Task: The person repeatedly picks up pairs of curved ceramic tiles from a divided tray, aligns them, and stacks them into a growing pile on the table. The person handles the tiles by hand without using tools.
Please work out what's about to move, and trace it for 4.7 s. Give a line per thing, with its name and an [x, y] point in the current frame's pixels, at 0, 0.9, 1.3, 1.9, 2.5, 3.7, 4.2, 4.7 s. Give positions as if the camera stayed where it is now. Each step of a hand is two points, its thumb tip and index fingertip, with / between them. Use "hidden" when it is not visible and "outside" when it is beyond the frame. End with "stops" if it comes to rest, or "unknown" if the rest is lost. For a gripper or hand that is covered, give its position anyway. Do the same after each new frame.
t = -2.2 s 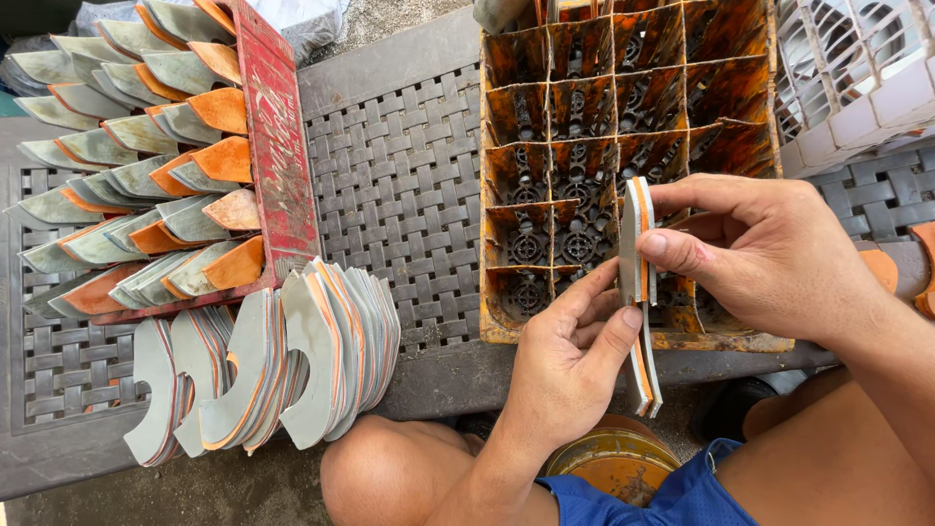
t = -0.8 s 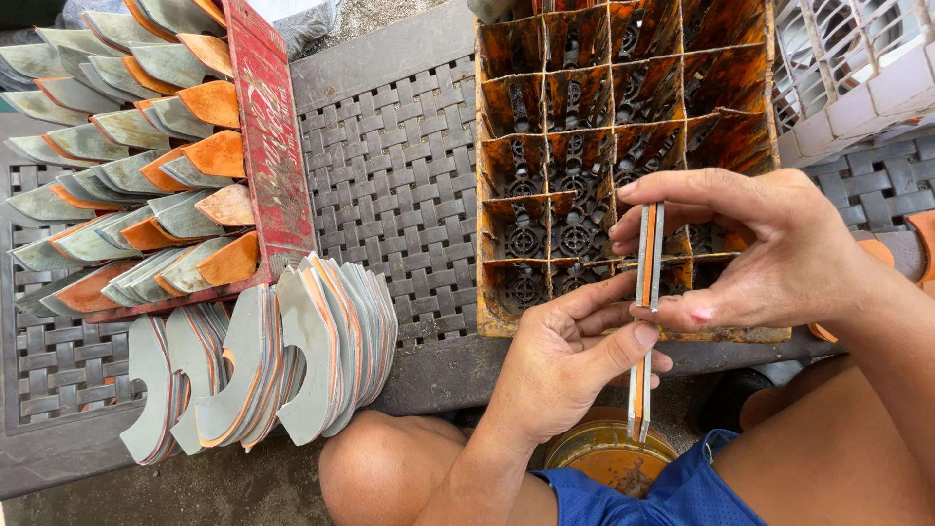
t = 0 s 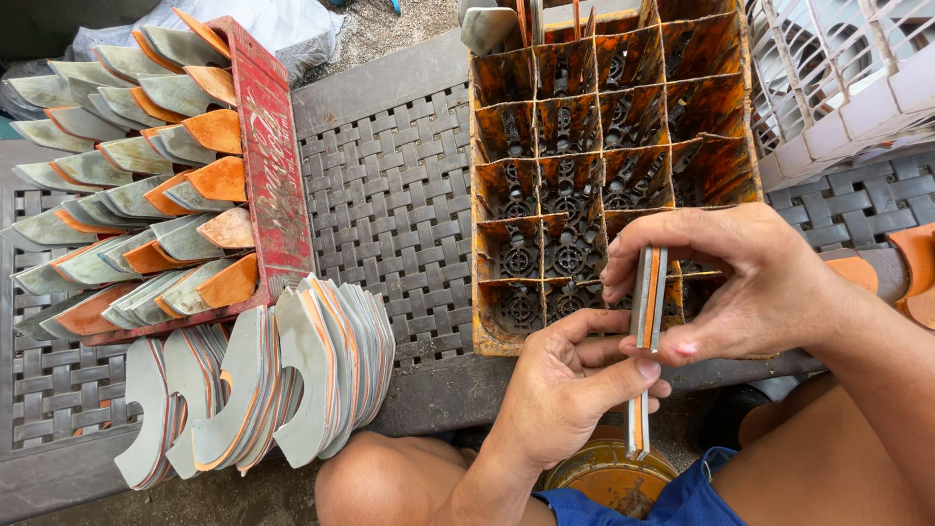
grey and orange three-layer curved tile stack: [644, 345] [638, 318] [654, 341] [687, 343] [678, 341] [651, 369] [699, 393] [643, 336]
left hand: [646, 360]/[644, 321] [650, 344]/[659, 329] [663, 362]/[676, 345] [696, 378]/[696, 354] [699, 389]/[689, 337] [688, 370]/[690, 361] [628, 379]/[700, 446] [618, 354]/[655, 385]
right hand: [668, 357]/[622, 244] [616, 272]/[601, 199] [649, 346]/[629, 251] [760, 136]/[688, 253] [720, 174]/[675, 273] [662, 213]/[646, 299] [758, 179]/[706, 305] [697, 158]/[641, 262]

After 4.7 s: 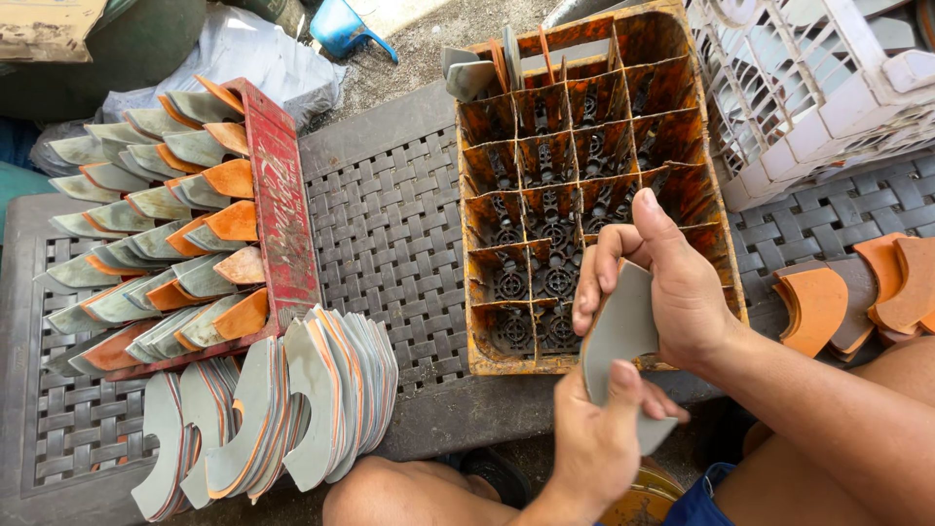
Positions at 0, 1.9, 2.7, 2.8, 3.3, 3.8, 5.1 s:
grey and orange curved tile pair: [505, 61] [505, 61] [500, 52] [511, 48] [559, 61] [619, 329] [637, 345]
left hand: [599, 368]/[639, 398] [587, 300]/[572, 324] [579, 299]/[565, 324] [577, 298]/[564, 323] [580, 303]/[557, 306] [615, 347]/[591, 292] [645, 366]/[639, 326]
right hand: [655, 190]/[615, 282] [723, 45]/outside [538, 68]/[516, 35] [543, 60]/[532, 42] [613, 48]/[606, 11] [662, 347]/[628, 259] [651, 301]/[619, 247]

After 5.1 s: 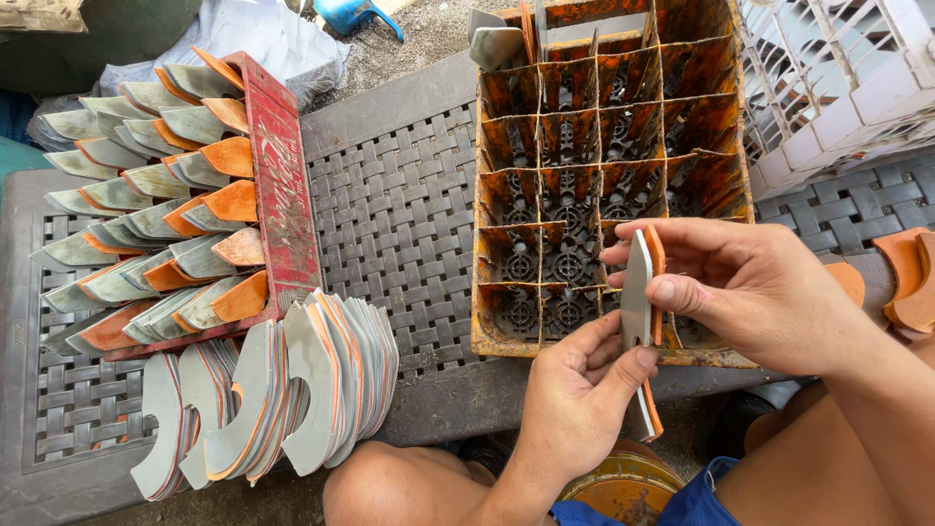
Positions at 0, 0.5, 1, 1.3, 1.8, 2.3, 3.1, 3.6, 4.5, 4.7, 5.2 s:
grey and orange curved tile pair: [643, 329] [640, 343] [648, 337] [646, 330] [644, 353] [643, 349] [711, 351] [709, 380] [589, 280] stops
single grey curved tile: [541, 32] [541, 32] [541, 32] [541, 32] [541, 32] [541, 32] [541, 32] [541, 32] [530, 45] [536, 44] [673, 29]
left hand: [649, 351]/[643, 311] [651, 360]/[660, 341] [656, 367]/[648, 321] [654, 362]/[652, 339] [653, 372]/[662, 351] [657, 376]/[662, 351] [696, 403]/[699, 371] [720, 433]/[721, 407] [588, 302]/[584, 267] stops
right hand: [657, 285]/[625, 230] [636, 341]/[619, 214] [644, 301]/[610, 233] [639, 288]/[611, 233] [641, 360]/[610, 233] [641, 368]/[593, 237] [754, 181]/[711, 283] [724, 219]/[701, 328] [540, 59]/[546, 45] [556, 53]/[557, 47] [673, 81]/[665, 75]

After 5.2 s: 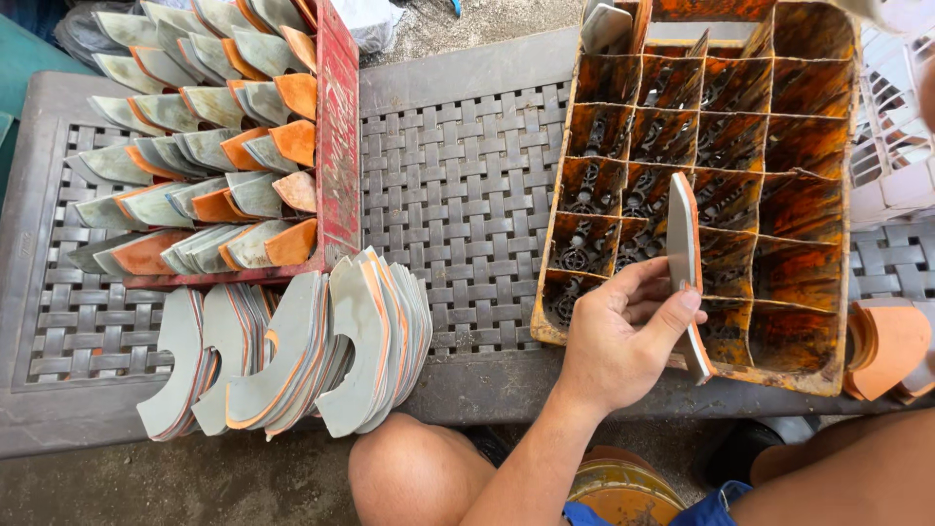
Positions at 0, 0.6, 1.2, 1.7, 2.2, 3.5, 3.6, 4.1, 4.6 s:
grey and orange curved tile pair: [687, 278] [711, 289] [718, 299] [718, 304] [719, 324] [731, 360] [728, 367] [716, 352] [811, 374]
single grey curved tile: [874, 15] [828, 309] [774, 301] [768, 304] [776, 324] [794, 361] [785, 368] [761, 354] [889, 379]
left hand: [692, 293]/[685, 263] [714, 311]/[711, 274] [718, 314]/[715, 287] [719, 319]/[718, 289] [724, 339]/[724, 322] [741, 370]/[742, 351] [743, 375]/[746, 362] [744, 376]/[739, 351] [783, 435]/[782, 452]
right hand: [831, 77]/[822, 70] [766, 284]/[755, 217] [741, 260]/[730, 211] [739, 263]/[727, 211] [735, 337]/[731, 184] [744, 377]/[703, 234] [731, 357]/[707, 241] [865, 263]/[754, 209] [927, 172]/[835, 291]

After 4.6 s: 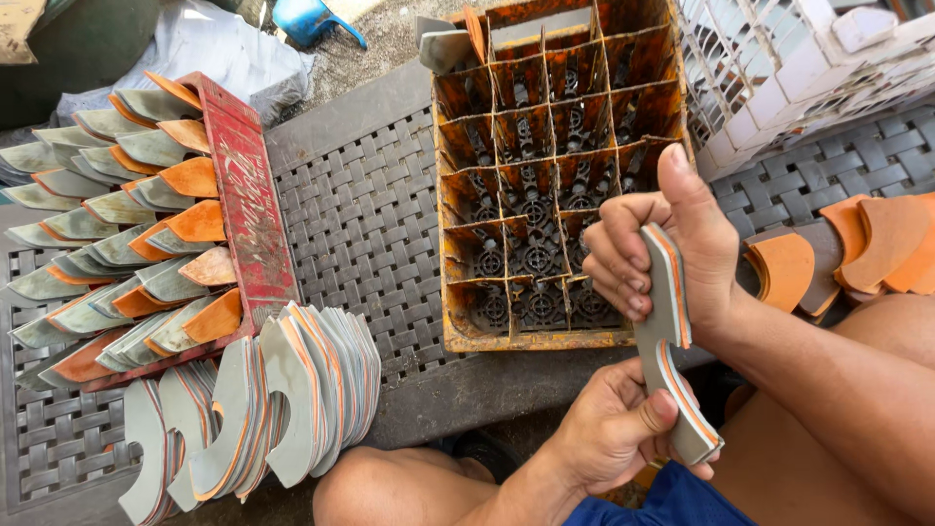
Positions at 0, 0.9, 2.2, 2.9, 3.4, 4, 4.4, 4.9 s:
grey and orange curved tile pair: [666, 339] [626, 311] hidden hidden hidden hidden hidden hidden
single grey curved tile: [679, 339] [635, 311] hidden hidden hidden hidden hidden hidden
grey and orange curved tile pair: [451, 48] [451, 48] [451, 48] [451, 48] [464, 54] [473, 54] [478, 54] [487, 53]
left hand: [668, 398]/[679, 413] [649, 358]/[650, 342] [563, 282]/[551, 297] [574, 295]/[560, 314] [571, 295]/[558, 325] stops
right hand: [687, 147]/[656, 263] [687, 154]/[619, 257] unknown

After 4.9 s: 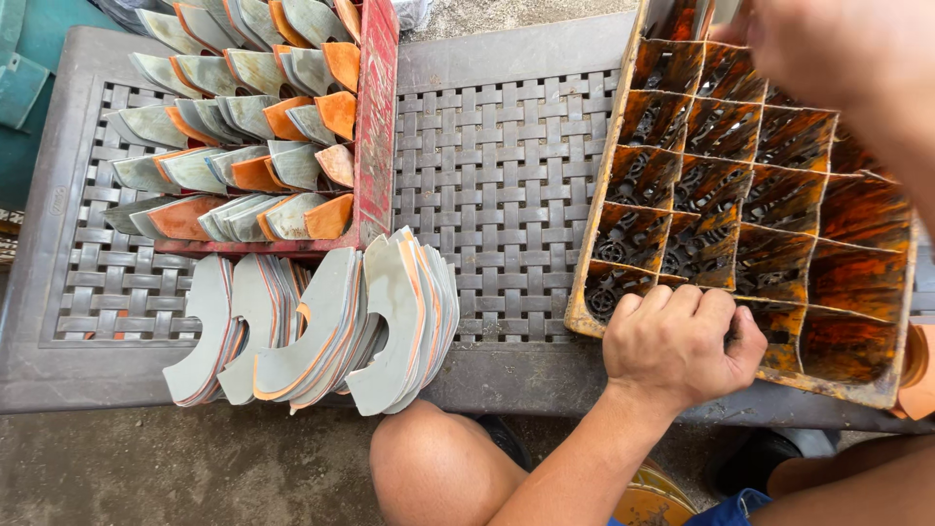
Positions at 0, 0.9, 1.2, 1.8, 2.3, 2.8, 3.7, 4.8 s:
grey and orange curved tile pair: [726, 18] [784, 312] [784, 315] [766, 334] [777, 347] [790, 335] [802, 347] [806, 332]
left hand: [740, 309]/[712, 329] [758, 326]/[737, 282] [776, 338]/[758, 300] [767, 337]/[779, 347] [787, 369]/[796, 360] [781, 360]/[776, 334] [791, 368]/[788, 368] [787, 374]/[793, 365]
right hand: [743, 22]/[754, 28] [883, 313]/[835, 219] [830, 300]/[799, 226] [791, 349]/[793, 183] [780, 347]/[797, 210] [801, 350]/[798, 190] [797, 339]/[802, 221] [790, 365]/[806, 170]

